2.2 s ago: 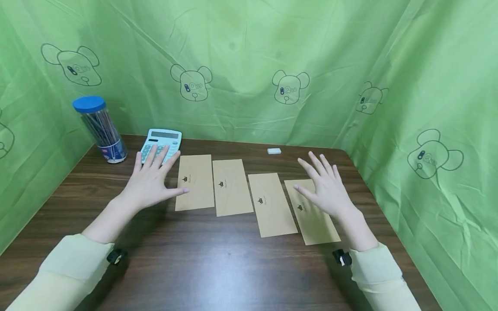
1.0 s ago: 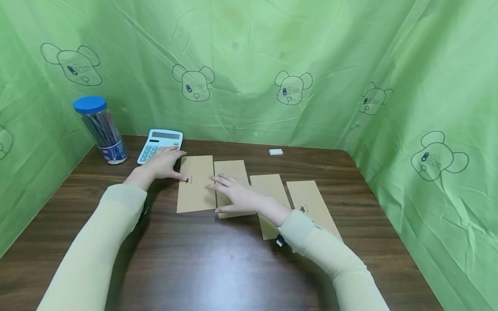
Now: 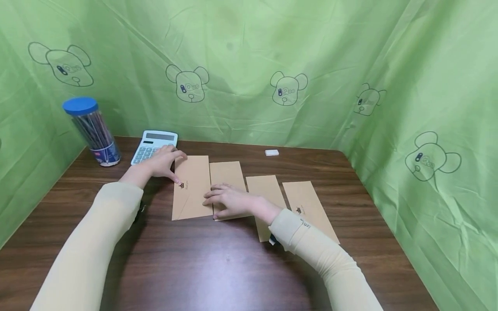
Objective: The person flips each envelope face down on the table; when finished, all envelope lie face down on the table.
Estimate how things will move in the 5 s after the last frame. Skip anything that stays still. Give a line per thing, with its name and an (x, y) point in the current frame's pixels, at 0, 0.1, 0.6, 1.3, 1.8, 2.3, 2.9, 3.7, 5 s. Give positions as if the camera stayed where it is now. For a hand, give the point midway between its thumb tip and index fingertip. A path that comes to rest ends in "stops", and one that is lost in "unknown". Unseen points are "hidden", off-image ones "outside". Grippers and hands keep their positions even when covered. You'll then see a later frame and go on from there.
left hand: (181, 171) (178, 169) (179, 170) (177, 168) (175, 163) (178, 154) (188, 144) (193, 154) (193, 165)

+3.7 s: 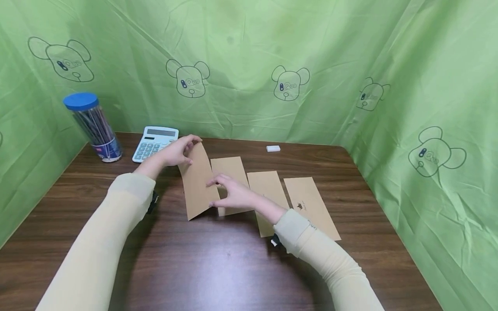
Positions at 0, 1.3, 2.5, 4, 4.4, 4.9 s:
left hand: (194, 151) (194, 161) (215, 169) (215, 156) (217, 150) (223, 144)
right hand: (206, 196) (208, 195) (243, 204) (227, 189) (231, 182) (240, 179)

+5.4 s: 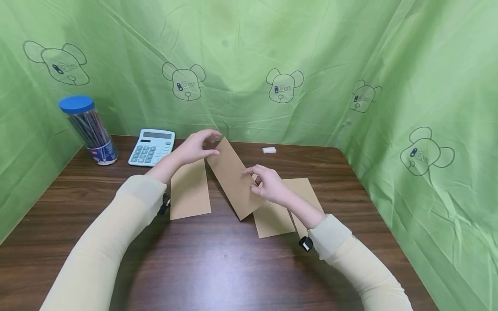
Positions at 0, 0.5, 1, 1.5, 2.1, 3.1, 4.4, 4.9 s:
brown paper envelope: (235, 179) (236, 179) (232, 184) (231, 191) (229, 196) stops
left hand: (217, 144) (212, 155) (211, 160) (214, 170) (214, 178) (215, 178) (250, 184) (249, 181)
right hand: (246, 181) (248, 182) (243, 192) (241, 201) (240, 206) (281, 214) (283, 218) (283, 218)

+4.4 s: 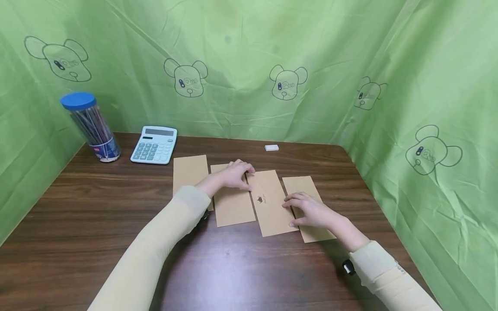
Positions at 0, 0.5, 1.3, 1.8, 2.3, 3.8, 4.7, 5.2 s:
left hand: (252, 182) (252, 179) (252, 175) (254, 167) (260, 161) (258, 169) (256, 185) (257, 187)
right hand: (286, 217) (286, 216) (275, 210) (266, 201) (276, 193) (290, 200) (282, 213) (285, 214)

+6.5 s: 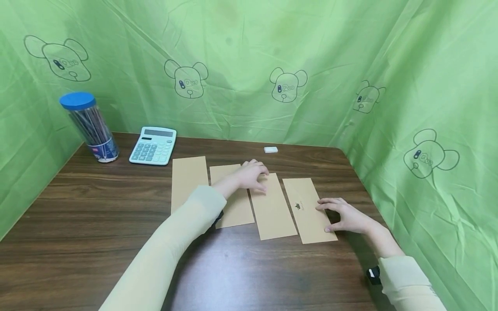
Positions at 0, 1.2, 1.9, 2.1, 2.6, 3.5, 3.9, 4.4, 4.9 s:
brown paper envelope: (308, 210) (309, 211) (313, 214) (314, 214) (315, 211) (317, 206) (318, 203) (320, 204) (315, 209)
left hand: (267, 184) (286, 191) (285, 191) (285, 193) (289, 187) (296, 174) (297, 169) (288, 195) (290, 208)
right hand: (321, 221) (323, 221) (323, 222) (323, 221) (322, 212) (322, 203) (327, 200) (329, 200) (323, 209)

